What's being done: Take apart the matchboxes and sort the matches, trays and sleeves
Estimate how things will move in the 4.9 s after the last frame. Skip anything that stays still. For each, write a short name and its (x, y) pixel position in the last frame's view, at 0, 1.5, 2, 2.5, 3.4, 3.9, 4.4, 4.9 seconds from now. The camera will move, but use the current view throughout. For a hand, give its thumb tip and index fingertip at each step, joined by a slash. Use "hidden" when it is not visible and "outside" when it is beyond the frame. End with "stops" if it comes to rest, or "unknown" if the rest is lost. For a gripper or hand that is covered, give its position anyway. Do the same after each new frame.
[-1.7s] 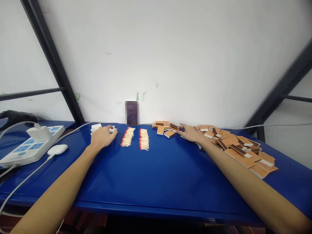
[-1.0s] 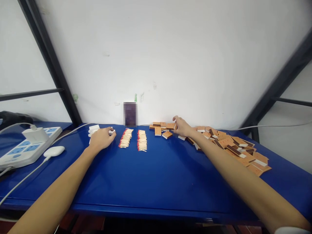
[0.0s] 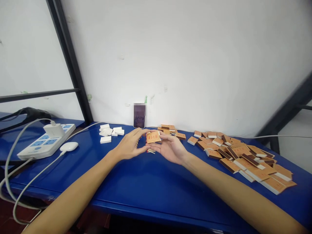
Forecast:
orange matchbox sleeve: (153, 136) (139, 136) (136, 142) (137, 144) (144, 143) (164, 120) (167, 127) (168, 127)
white matchbox tray: hidden (133, 135) (129, 141) (129, 143) stops
left hand: (149, 145)/(151, 130) (135, 138)/(138, 135) (130, 145)/(132, 139) (128, 147)/(130, 141) stops
right hand: (159, 135)/(151, 130) (141, 141)/(141, 134) (138, 146)/(135, 142) (140, 147)/(136, 143) (148, 147)/(140, 140) (165, 125)/(163, 117) (171, 129)/(171, 126) (193, 138)/(189, 134)

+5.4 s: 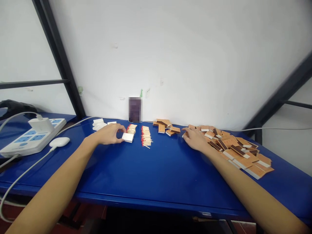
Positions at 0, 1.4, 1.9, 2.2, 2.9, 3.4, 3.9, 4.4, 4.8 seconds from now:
white matchbox tray: (128, 137) (112, 123) stops
orange matchbox sleeve: hidden (180, 133) (178, 134) (177, 134) (176, 135) (175, 136) (169, 137) (161, 141) (159, 143)
left hand: (124, 139)/(125, 133) (112, 127)/(107, 123) (117, 122)/(114, 122) (127, 124)/(125, 124) (127, 149)/(131, 130) (129, 145)/(130, 132) (130, 143)/(131, 131) (151, 152)/(158, 138) (152, 148)/(154, 140)
right hand: (185, 134)/(182, 130) (179, 135)/(175, 130) (177, 137)/(173, 131) (176, 137)/(172, 131) (174, 138)/(171, 133) (173, 138)/(170, 134) (167, 142)/(166, 134) (154, 150)/(155, 137) (160, 145)/(160, 139)

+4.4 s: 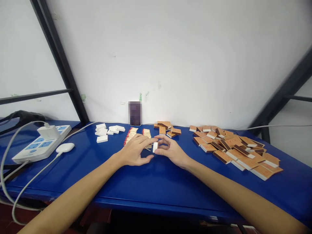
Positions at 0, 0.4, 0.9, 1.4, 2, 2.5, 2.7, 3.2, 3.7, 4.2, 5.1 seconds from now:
orange matchbox sleeve: (159, 144) (157, 146) (154, 144) (154, 146) (152, 146) (155, 145) (153, 142) (151, 145) (153, 147) (155, 148) (164, 144)
white matchbox tray: (155, 147) (152, 148) (148, 145) (151, 146) (158, 146) (147, 145) (146, 143) (145, 145) (145, 146) stops
left hand: (151, 155)/(158, 141) (151, 151)/(154, 143) (150, 149)/(151, 141) (150, 151)/(154, 141) (153, 151)/(159, 139) (151, 150)/(156, 139) (147, 146)/(152, 139) (144, 149)/(149, 141) (143, 151)/(148, 144) (143, 151)/(147, 144) (141, 150)/(145, 144)
right hand: (154, 153)/(154, 139) (159, 148)/(160, 142) (159, 145)/(160, 144) (157, 149)/(156, 140) (158, 147)/(153, 141) (158, 145)/(157, 140) (159, 143)/(157, 137) (155, 150)/(151, 142) (156, 152)/(154, 144) (159, 152)/(157, 145) (168, 147)/(166, 142)

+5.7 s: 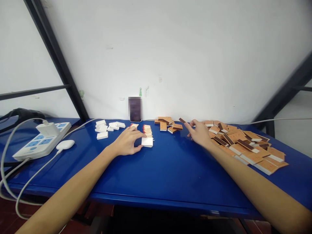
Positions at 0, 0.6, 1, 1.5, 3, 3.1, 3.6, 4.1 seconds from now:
white matchbox tray: (147, 142) (147, 140) (147, 135) (121, 115) hidden hidden hidden hidden
orange matchbox sleeve: hidden hidden (199, 134) hidden (158, 162) (157, 160) (159, 157) (157, 157)
left hand: (142, 145)/(147, 138) (143, 144)/(146, 137) (142, 140)/(145, 134) (117, 117)/(120, 116) (122, 127)/(130, 124) (122, 127)/(129, 125) (125, 128)/(128, 125) (125, 126)/(129, 126)
right hand: (185, 124)/(189, 129) (195, 126)/(192, 127) (197, 135)/(198, 130) unknown

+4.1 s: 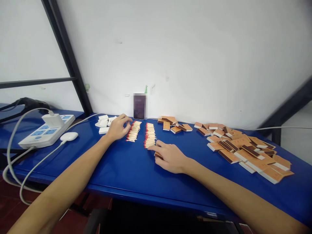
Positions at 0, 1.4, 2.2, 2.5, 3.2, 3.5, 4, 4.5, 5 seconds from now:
orange matchbox sleeve: (159, 155) (162, 142) (155, 141) (157, 137) (133, 126) (130, 132) (130, 130) (131, 131) (134, 136)
white matchbox tray: hidden (158, 145) hidden hidden hidden hidden hidden hidden (127, 136)
left hand: (129, 122)/(133, 122) (155, 146)/(165, 134) (157, 147)/(165, 134) (154, 145)/(159, 130) (133, 134)/(133, 125) (129, 140)/(130, 131) (131, 135)/(132, 130) (132, 135)/(134, 130) (127, 140)/(132, 130)
right hand: (157, 157)/(148, 151) (163, 137)/(161, 134) (159, 140)/(157, 134) (161, 139)/(158, 134) (136, 130)/(139, 126) (132, 134)/(135, 133) (133, 131)/(135, 130) (134, 130)/(134, 132) (135, 140)/(133, 134)

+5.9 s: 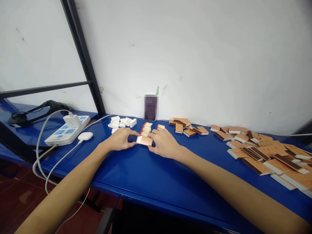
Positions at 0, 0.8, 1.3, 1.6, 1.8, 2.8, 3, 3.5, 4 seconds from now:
orange matchbox sleeve: (147, 141) (154, 139) (179, 110) (202, 111) (204, 122) (217, 127) stops
white matchbox tray: (139, 140) (141, 139) (142, 138) (141, 139) (142, 139) (128, 129) (129, 130) hidden hidden
orange and brown matchbox: (222, 136) (222, 136) (222, 136) (222, 136) (222, 136) (222, 136) (223, 135) (215, 138) (213, 140)
left hand: (136, 142)/(140, 136) (135, 142)/(140, 135) (136, 141)/(141, 134) (136, 142)/(140, 135) (136, 142)/(140, 135) (130, 132)/(131, 122) (139, 139)/(140, 125) (143, 147)/(145, 130) (143, 144)/(145, 131)
right hand: (149, 145)/(150, 141) (157, 144)/(159, 142) (179, 113)/(181, 112) (201, 114)/(205, 115) (202, 123)/(206, 125) (232, 129)/(238, 135) (225, 132)/(227, 133) (215, 138)/(214, 138) (211, 141)/(208, 137)

